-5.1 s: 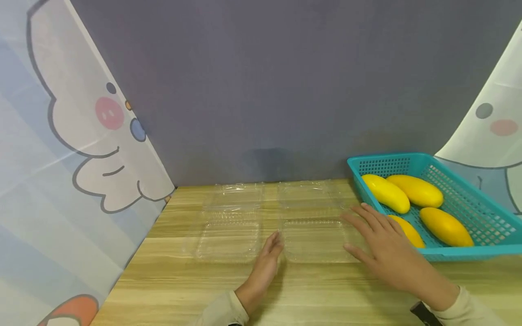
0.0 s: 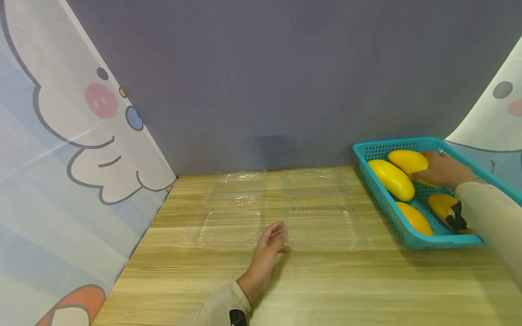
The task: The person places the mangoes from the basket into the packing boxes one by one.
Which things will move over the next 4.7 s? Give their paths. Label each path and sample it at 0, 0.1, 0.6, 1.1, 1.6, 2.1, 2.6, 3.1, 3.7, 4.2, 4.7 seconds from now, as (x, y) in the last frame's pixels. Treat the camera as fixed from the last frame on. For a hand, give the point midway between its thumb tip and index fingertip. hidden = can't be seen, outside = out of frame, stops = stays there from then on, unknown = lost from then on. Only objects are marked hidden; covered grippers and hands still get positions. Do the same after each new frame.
large yellow mango: (412, 164) (411, 164) (411, 167) (410, 169) (408, 164) (413, 161) (422, 168) (426, 170) (400, 182) (390, 185) (379, 188)
right hand: (424, 165) (424, 165) (423, 167) (422, 168) (421, 162) (426, 157) (437, 163) (443, 168) (411, 181) (401, 186) (389, 193)

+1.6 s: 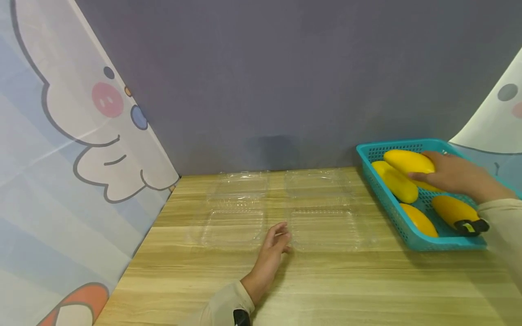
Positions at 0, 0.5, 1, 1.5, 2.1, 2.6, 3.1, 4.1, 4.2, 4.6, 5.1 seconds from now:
large yellow mango: (412, 166) (417, 162) (426, 169) (431, 172) (404, 184) (393, 186) (383, 190) (351, 212) (350, 212) (341, 216) (334, 224)
right hand: (425, 164) (430, 159) (442, 165) (447, 170) (415, 183) (405, 188) (393, 194) (358, 214) (357, 215) (348, 219) (340, 226)

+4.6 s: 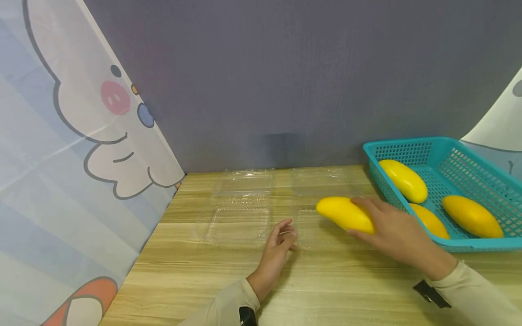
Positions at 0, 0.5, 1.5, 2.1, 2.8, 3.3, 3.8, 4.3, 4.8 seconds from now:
large yellow mango: (347, 215) (340, 223) (338, 228) (329, 226) (325, 225) stops
right hand: (354, 218) (345, 225) (351, 231) (342, 228) (337, 228) (336, 228) (338, 228) (338, 228) (343, 221)

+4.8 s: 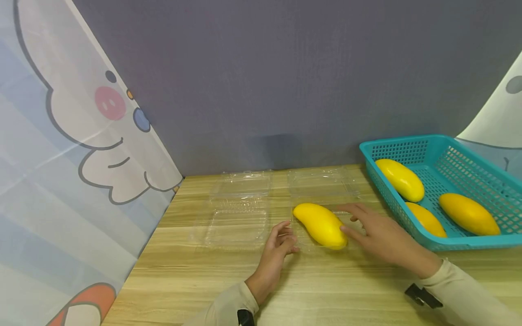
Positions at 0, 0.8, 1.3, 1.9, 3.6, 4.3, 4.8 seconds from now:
small orange-yellow mango: (426, 221) (426, 221) (426, 221) (426, 221) (421, 214) (420, 204) (422, 194)
right hand: (340, 221) (396, 191) (421, 188) (426, 200) (428, 216) (424, 207) (423, 193)

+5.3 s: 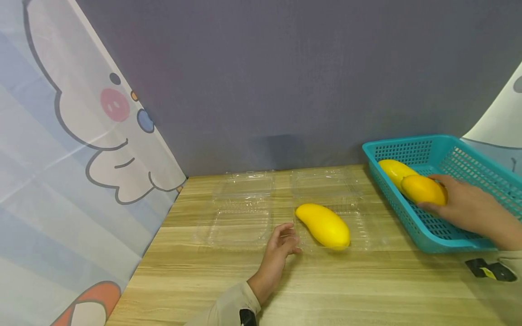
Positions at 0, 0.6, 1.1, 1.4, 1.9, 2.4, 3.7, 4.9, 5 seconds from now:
small orange-yellow mango: (424, 191) (424, 188) (424, 187) (424, 186) (421, 187) (418, 191) (401, 193) (376, 207) (375, 207)
right hand: (433, 191) (432, 188) (432, 188) (431, 187) (428, 184) (425, 187) (405, 192) (379, 205) (378, 206)

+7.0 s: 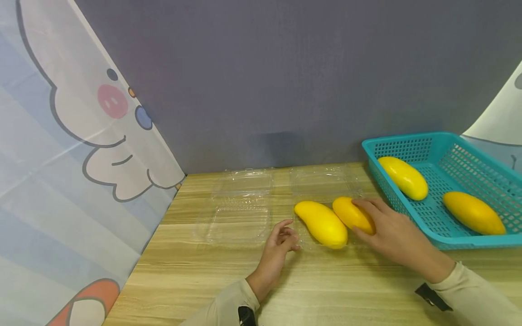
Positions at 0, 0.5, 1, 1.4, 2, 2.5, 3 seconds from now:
right hand: (357, 217) (357, 215) (354, 218) (356, 223) (361, 224) stops

